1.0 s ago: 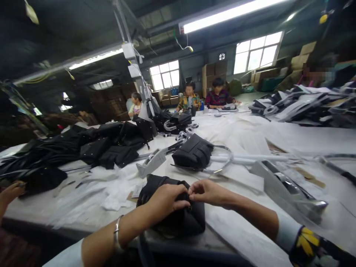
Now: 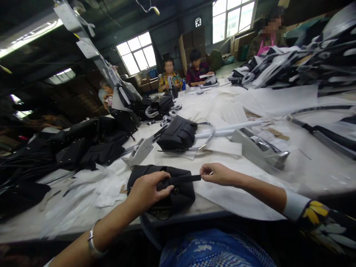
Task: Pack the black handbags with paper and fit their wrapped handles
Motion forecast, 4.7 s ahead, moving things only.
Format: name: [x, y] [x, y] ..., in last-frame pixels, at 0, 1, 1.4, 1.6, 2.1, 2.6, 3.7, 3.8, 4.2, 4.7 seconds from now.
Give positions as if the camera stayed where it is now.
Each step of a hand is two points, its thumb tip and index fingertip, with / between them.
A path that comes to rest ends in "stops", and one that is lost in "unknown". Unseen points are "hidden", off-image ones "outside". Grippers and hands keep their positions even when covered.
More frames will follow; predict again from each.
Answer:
black handbag with gold clasp: [164, 191] [170, 189] [171, 188] [173, 187] [171, 187] [170, 186] [127, 205] stops
black handle strap in plastic wrap: [149, 228] [153, 223] [152, 221] [153, 220] [155, 220] [156, 219] [144, 217] [140, 217] [83, 204] [111, 186]
left hand: [171, 186]/[170, 180] [173, 180]/[166, 178] [176, 183]/[171, 189] [178, 184]/[175, 187] [174, 191]/[176, 185] [176, 188]/[179, 177] [139, 237]/[147, 230] [123, 242]/[122, 235] [34, 218]/[52, 202] [4, 209]/[5, 198]
right hand: [201, 179]/[200, 176] [180, 180]/[180, 179] [179, 184]/[180, 184] [178, 184]/[179, 184] [177, 188]/[180, 187] [177, 186]/[181, 187] [152, 208]/[149, 207] [157, 202]/[156, 202] [93, 199]/[94, 185] [145, 173]/[152, 172]

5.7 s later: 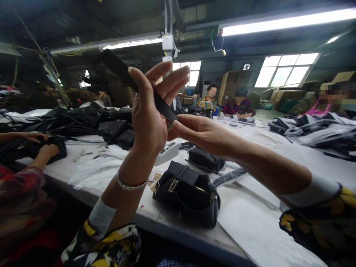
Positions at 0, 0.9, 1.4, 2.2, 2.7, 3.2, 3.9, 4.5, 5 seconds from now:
black handbag with gold clasp: [186, 194] [186, 191] [191, 190] [193, 194] [195, 193] [199, 194] [198, 193] [196, 193] [193, 196]
black handle strap in plastic wrap: [164, 110] [242, 180] [248, 182] [249, 183] [253, 182] [255, 182] [256, 181] [253, 184] [250, 177]
left hand: [131, 68]/[174, 59] [157, 169]/[157, 165] [162, 153]/[159, 147] [173, 157]/[173, 149] [177, 161]/[174, 151] [177, 162]/[172, 151] [181, 163]/[184, 156] [170, 156]/[172, 151] [187, 166]/[188, 159]
right hand: [171, 126]/[165, 127] [191, 165]/[192, 169] [197, 170]/[193, 172] [196, 162]/[193, 172] [190, 161]/[187, 169] [192, 161]/[188, 167] [200, 156]/[193, 160] [197, 170]/[199, 183] [178, 165]/[179, 148]

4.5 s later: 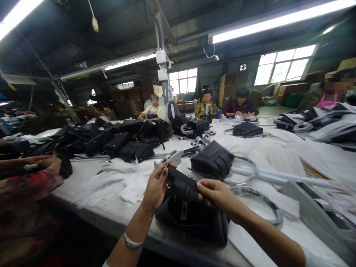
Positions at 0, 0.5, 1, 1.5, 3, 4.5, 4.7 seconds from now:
black handle strap in plastic wrap: [259, 197] [255, 188] [208, 167] [219, 172] [215, 166] stops
left hand: [167, 169]/[170, 163] [186, 178]/[187, 171] [200, 186]/[199, 175] [200, 182]/[202, 171] [196, 182]/[194, 173] [196, 182]/[193, 175] [196, 184]/[193, 177]
right hand: [195, 183]/[200, 196] [176, 178]/[177, 159] [227, 128]/[203, 130] [200, 183]/[196, 167] [207, 179]/[199, 174] [209, 169]/[206, 168] [209, 170]/[205, 169]

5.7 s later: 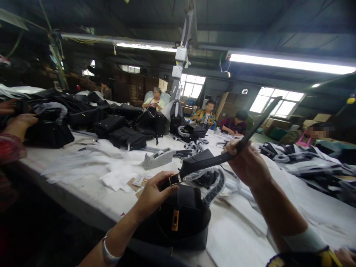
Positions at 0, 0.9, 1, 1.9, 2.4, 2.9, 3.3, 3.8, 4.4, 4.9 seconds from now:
black handle strap in plastic wrap: [211, 171] [197, 170] [197, 170] [194, 179] [203, 194] [205, 195] [205, 176] [206, 174] [205, 173] [203, 169]
left hand: [178, 187]/[177, 176] [178, 185]/[177, 176] [178, 185]/[176, 177] [171, 190]/[170, 181] [166, 192]/[167, 183] [164, 191]/[161, 179] [165, 192]/[162, 181] [163, 192]/[159, 180] [157, 192]/[154, 184] [126, 207]/[121, 195]
right hand: [243, 143]/[232, 148] [191, 168]/[197, 175] [192, 167]/[198, 173] [179, 184]/[178, 178] [175, 191]/[170, 189] [171, 179]/[173, 181] [170, 182]/[172, 181] [161, 184]/[162, 184] [158, 199]/[156, 190] [158, 189]/[162, 193]

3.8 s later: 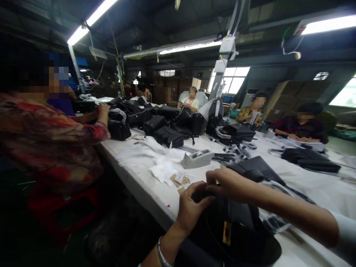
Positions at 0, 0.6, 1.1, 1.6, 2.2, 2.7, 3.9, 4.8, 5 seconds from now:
black handbag with gold clasp: [231, 231] [231, 237] [226, 229] [230, 234] [242, 237] [254, 244] [255, 248] [267, 251] [270, 252]
black handle strap in plastic wrap: [275, 191] [272, 189] [264, 183] [274, 184] [284, 186] [302, 190] [303, 190] [305, 188] [309, 190]
left hand: [214, 197]/[208, 184] [207, 196]/[201, 186] [176, 201]/[169, 188] [161, 209]/[155, 193] [226, 189]/[227, 182] [245, 197]/[241, 197] [253, 201]/[247, 201] [282, 189]/[272, 195] [294, 193]/[279, 198]
right hand: [210, 188]/[211, 188] [208, 203]/[205, 194] [207, 193]/[211, 198] [209, 200]/[211, 192] [261, 216]/[248, 211] [269, 190]/[243, 193] [267, 204]/[252, 185] [258, 202]/[235, 194] [257, 201]/[234, 196]

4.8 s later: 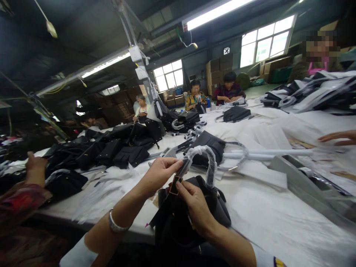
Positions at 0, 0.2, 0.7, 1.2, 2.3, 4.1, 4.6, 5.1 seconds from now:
black handbag with gold clasp: [189, 215] [190, 215] [190, 214] [188, 218] [187, 214] [188, 200] [184, 196] [188, 198]
black handle strap in plastic wrap: [201, 151] [203, 151] [201, 150] [198, 152] [195, 150] [202, 167] [179, 146] [182, 145]
left hand: [186, 162]/[190, 168] [190, 162]/[191, 168] [183, 174]/[185, 172] [173, 182]/[174, 175] [169, 195]/[171, 189] [181, 218]/[175, 207] [172, 199]/[172, 195] [173, 196]/[172, 193]
right hand: [178, 182]/[168, 184] [178, 181]/[169, 186] [178, 181]/[170, 186] [171, 197]/[178, 171] [173, 202]/[167, 184] [198, 158]/[197, 160] [192, 180]/[188, 175] [175, 198]/[171, 192]

